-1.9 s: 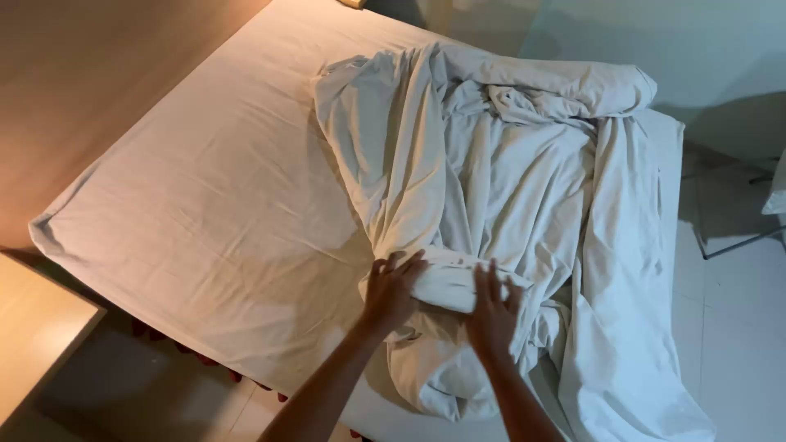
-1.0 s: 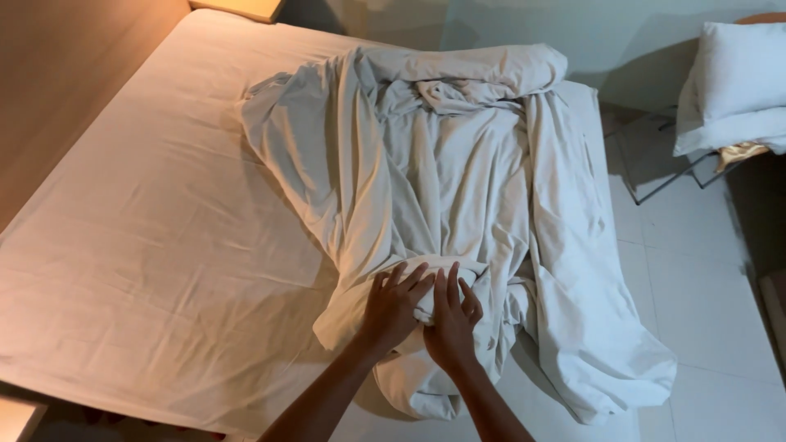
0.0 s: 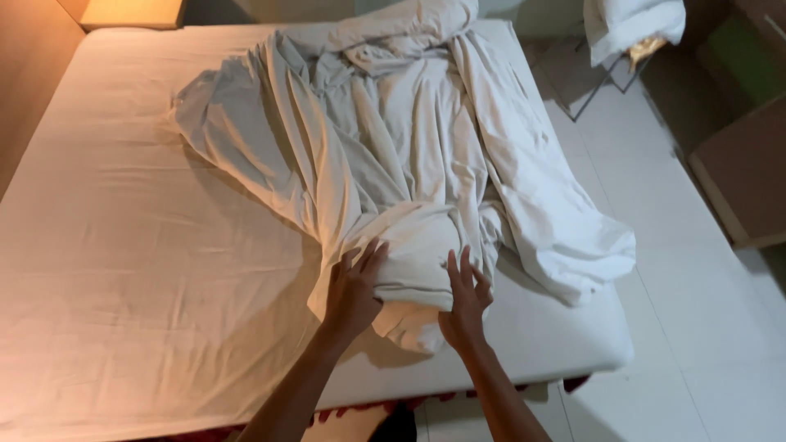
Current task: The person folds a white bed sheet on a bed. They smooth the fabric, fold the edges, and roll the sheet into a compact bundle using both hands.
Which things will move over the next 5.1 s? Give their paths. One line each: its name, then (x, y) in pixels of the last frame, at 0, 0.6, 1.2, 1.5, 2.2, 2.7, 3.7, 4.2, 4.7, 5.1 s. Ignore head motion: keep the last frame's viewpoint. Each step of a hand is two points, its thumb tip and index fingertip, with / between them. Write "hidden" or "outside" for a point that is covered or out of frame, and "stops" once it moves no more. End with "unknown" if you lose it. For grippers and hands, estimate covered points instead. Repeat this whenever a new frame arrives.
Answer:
white crumpled bed sheet: (399, 153) (388, 152) (353, 143) (343, 148) (352, 147) (356, 188) (381, 234) (396, 239) (348, 195) (380, 231)
left hand: (372, 293)/(386, 247) (381, 298)/(389, 265) (214, 260)/(215, 226) (243, 295)/(233, 226) (209, 281)/(227, 245) (261, 334)/(264, 289) (269, 440)/(264, 335) (255, 364)/(261, 341) (168, 371)/(181, 345) (192, 399)/(204, 365)
right hand: (453, 314)/(451, 254) (403, 310)/(426, 271) (357, 299)/(339, 260) (287, 293)/(263, 252) (320, 311)/(313, 272) (279, 339)/(260, 308) (321, 365)/(308, 333) (287, 367)/(272, 340) (339, 326)/(337, 293) (353, 364)/(346, 328)

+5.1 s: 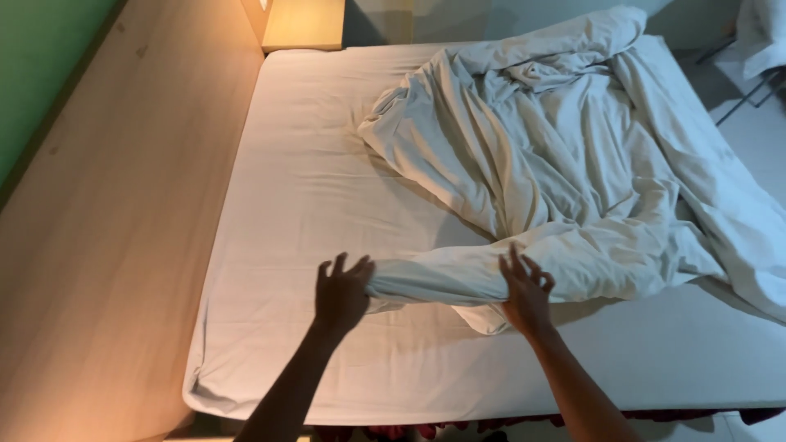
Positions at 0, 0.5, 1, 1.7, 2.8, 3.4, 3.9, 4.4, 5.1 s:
white crumpled bed sheet: (575, 169) (588, 169) (580, 170) (589, 252) (537, 197) (533, 203) (532, 198) (550, 180) (511, 129)
left hand: (357, 291)/(369, 263) (337, 215)/(348, 180) (416, 275)/(427, 246) (423, 336)/(434, 300) (417, 249)/(419, 227) (412, 224)/(397, 192) (398, 218)/(407, 200) (407, 199)/(412, 180) (338, 150)/(337, 126)
right hand: (498, 293)/(501, 258) (455, 264)/(448, 230) (441, 279)/(439, 244) (574, 355)/(563, 312) (460, 247)/(445, 220) (439, 227)/(437, 199) (439, 222)/(434, 202) (443, 204)/(446, 189) (391, 168)/(386, 141)

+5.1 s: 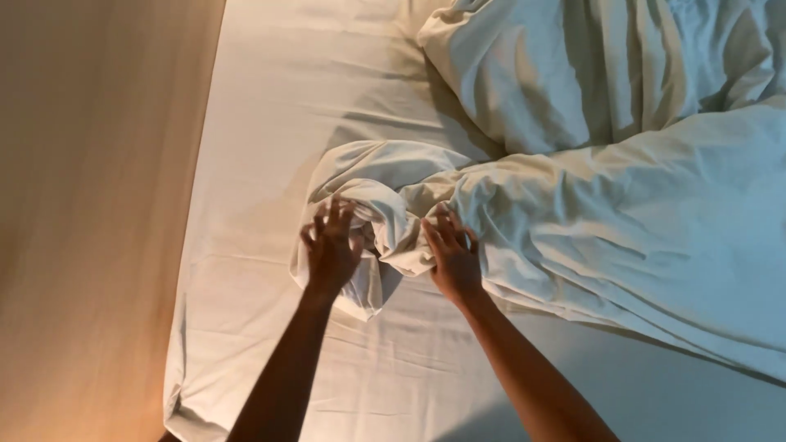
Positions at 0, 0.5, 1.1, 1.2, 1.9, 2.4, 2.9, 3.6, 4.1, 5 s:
white crumpled bed sheet: (602, 153) (631, 166) (631, 166) (637, 181) (659, 199) (679, 224) (725, 239) (745, 253) (750, 240) (745, 266)
left hand: (356, 239)/(350, 206) (497, 294)/(504, 266) (601, 338)/(624, 303) (605, 339)/(622, 296) (628, 359)/(657, 339) (662, 420)/(688, 403) outside outside outside outside
right hand: (437, 257)/(426, 220) (541, 302)/(559, 259) (650, 343)/(687, 306) (655, 343)/(694, 307) (687, 365)/(720, 333) (755, 373)/outside outside outside outside outside

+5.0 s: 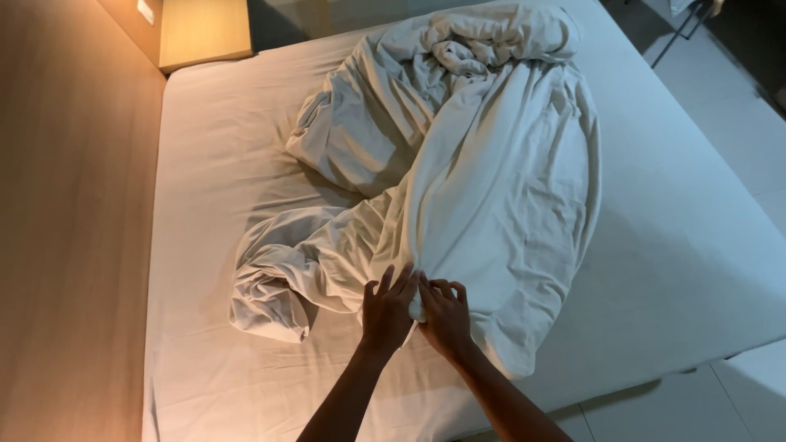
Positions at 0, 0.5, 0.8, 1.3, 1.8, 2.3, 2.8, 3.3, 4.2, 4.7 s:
white crumpled bed sheet: (454, 172) (444, 162) (428, 158) (413, 161) (412, 162) (386, 185) (347, 209) (342, 188) stops
left hand: (407, 302)/(416, 271) (378, 310)/(393, 275) (330, 306)/(337, 267) (365, 301)/(373, 271) (359, 302)/(362, 268) (264, 309)/(271, 283) (200, 357)/(197, 333) (221, 371)/(203, 337) (322, 325)/(314, 297) (356, 293)/(346, 265)
right hand: (419, 311)/(417, 277) (462, 286)/(470, 252) (442, 286)/(441, 253) (398, 309)/(386, 275) (407, 289)/(412, 255) (335, 329)/(313, 289) (262, 364)/(235, 334) (250, 372)/(240, 332) (385, 310)/(379, 279) (415, 294)/(409, 267)

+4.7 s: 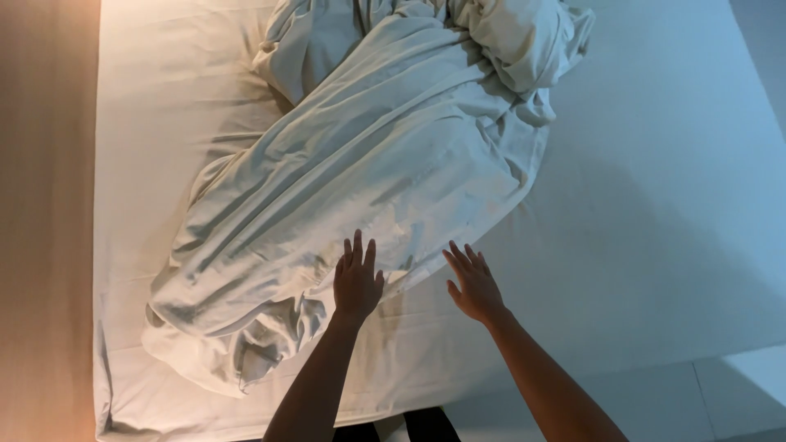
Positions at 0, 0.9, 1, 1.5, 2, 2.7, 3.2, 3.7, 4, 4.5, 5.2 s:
white crumpled bed sheet: (387, 147) (425, 146) (427, 144) (426, 135) (428, 136) (397, 165) (397, 165) (397, 165) (397, 165) (327, 148) (335, 138)
left hand: (380, 273)/(372, 240) (388, 236)/(386, 223) (385, 235)/(387, 232) (385, 237)/(387, 236) (397, 252)/(399, 250) (371, 285)/(366, 267) (319, 334)/(305, 316) (303, 291)/(283, 270) (303, 260)/(285, 232) (320, 249)/(308, 215) (325, 244)/(322, 222)
right hand: (448, 281)/(445, 250) (431, 242)/(425, 210) (428, 240)/(421, 209) (419, 233)/(414, 202) (431, 240)/(426, 231) (427, 252)/(420, 238) (409, 272)/(399, 253) (356, 246)/(345, 218) (353, 237)/(344, 203) (358, 231)/(353, 210) (371, 237)/(362, 218)

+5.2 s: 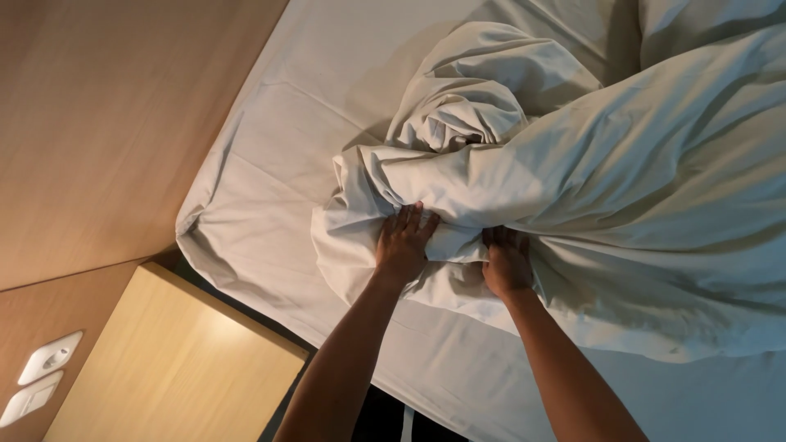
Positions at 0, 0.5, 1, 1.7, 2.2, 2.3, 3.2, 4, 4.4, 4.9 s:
white crumpled bed sheet: (626, 166) (754, 244) outside outside (767, 426) (737, 414) (639, 293) stops
left hand: (424, 248)/(436, 214) (407, 312)/(437, 279) outside outside outside outside outside outside outside outside
right hand: (486, 258)/(487, 225) (505, 306)/(494, 272) outside outside outside outside outside outside outside outside

